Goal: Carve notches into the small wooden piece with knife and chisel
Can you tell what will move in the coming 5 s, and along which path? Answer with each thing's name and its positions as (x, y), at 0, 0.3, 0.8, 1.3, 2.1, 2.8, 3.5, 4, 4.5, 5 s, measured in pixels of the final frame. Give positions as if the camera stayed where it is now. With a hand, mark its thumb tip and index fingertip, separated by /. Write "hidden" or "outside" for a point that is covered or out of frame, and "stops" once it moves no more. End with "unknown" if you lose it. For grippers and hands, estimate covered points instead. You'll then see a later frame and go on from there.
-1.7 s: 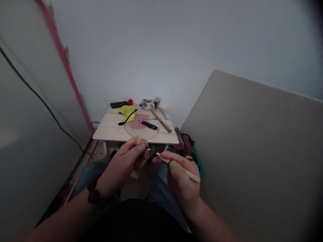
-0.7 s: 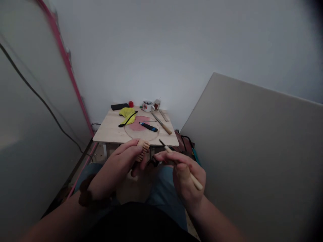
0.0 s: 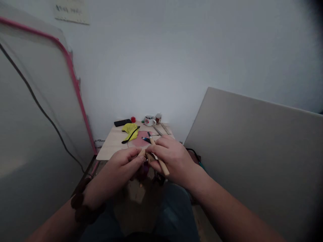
small notched wooden piece: (143, 154) (144, 146) (143, 145) (143, 145) (143, 148) (141, 157) (141, 158) (141, 160) (142, 161) (144, 162)
wooden-handled carving chisel: (158, 155) (158, 146) (158, 144) (160, 142) (174, 145) (166, 156) (170, 185) (171, 187) stops
left hand: (148, 152)/(146, 165) (147, 145)/(140, 162) (148, 145)/(141, 159) (147, 147)/(141, 161) (140, 156)/(141, 164) (145, 156)/(142, 166) (150, 164)/(148, 165) (155, 165)/(150, 165) (156, 164)/(152, 168) (158, 166)/(151, 172)
right hand: (148, 157)/(147, 155) (148, 146)/(149, 146) (150, 145)/(147, 141) (152, 145)/(146, 140) (160, 145)/(157, 142) (157, 156)/(152, 148) (168, 186)/(155, 174) (167, 188)/(159, 173) stops

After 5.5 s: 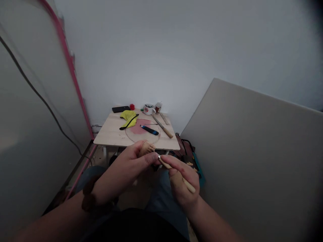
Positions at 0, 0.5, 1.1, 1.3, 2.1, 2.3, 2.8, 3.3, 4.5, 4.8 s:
small notched wooden piece: (147, 149) (149, 150) (152, 147) (152, 148) (149, 144) (149, 144) (147, 145) (137, 142) (125, 138) (125, 138)
wooden-handled carving chisel: (174, 171) (174, 171) (178, 170) (187, 165) (171, 166) (167, 159) (161, 143) (149, 137) (138, 138) (136, 139)
left hand: (161, 152)/(154, 159) (162, 153)/(156, 162) (155, 158)/(151, 161) (154, 157)/(150, 163) unknown
right hand: (169, 171)/(162, 158) (170, 168)/(161, 159) (168, 171)/(159, 159) (177, 165)/(172, 157) (174, 179)/(161, 156) (167, 165)/(159, 148) (151, 149)/(157, 147) (143, 139)/(145, 143) (136, 139)/(131, 137) (134, 142)/(129, 137)

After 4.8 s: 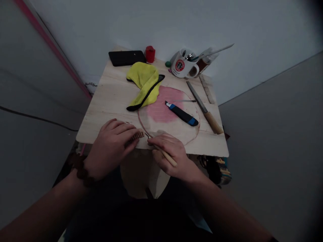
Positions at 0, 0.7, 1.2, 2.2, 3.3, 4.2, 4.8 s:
small notched wooden piece: (136, 136) (137, 136) (139, 134) (138, 125) (164, 114) (163, 115) (162, 113)
wooden-handled carving chisel: (161, 150) (167, 137) (158, 131) (164, 124) (184, 108) (180, 104) (178, 106)
left hand: (138, 138)/(141, 133) (137, 137)/(139, 132) (137, 134)/(142, 131) (137, 126)/(140, 123) (165, 112)/(162, 115) stops
right hand: (156, 154)/(145, 144) (156, 136)/(151, 136) (148, 134)/(146, 136) (151, 124)/(152, 128) (174, 105)/(173, 111) (171, 102)/(170, 109) (168, 108)/(169, 110)

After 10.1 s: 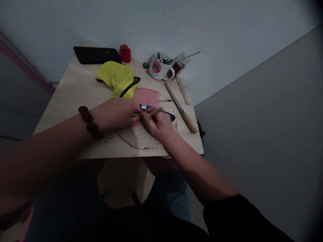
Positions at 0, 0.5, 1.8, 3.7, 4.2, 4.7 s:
small notched wooden piece: (137, 116) (136, 116) (142, 101) (140, 113) stops
wooden-handled carving chisel: (152, 114) (151, 114) (167, 119) (159, 107) (159, 105) (157, 104)
left hand: (140, 117)/(135, 120) (139, 117)/(135, 120) (147, 100)/(140, 107) (142, 111)/(139, 115) stops
right hand: (142, 114)/(142, 116) (141, 114)/(142, 115) (156, 115)/(153, 111) (147, 106)/(149, 108) (148, 104)/(149, 107) (148, 104)/(150, 105)

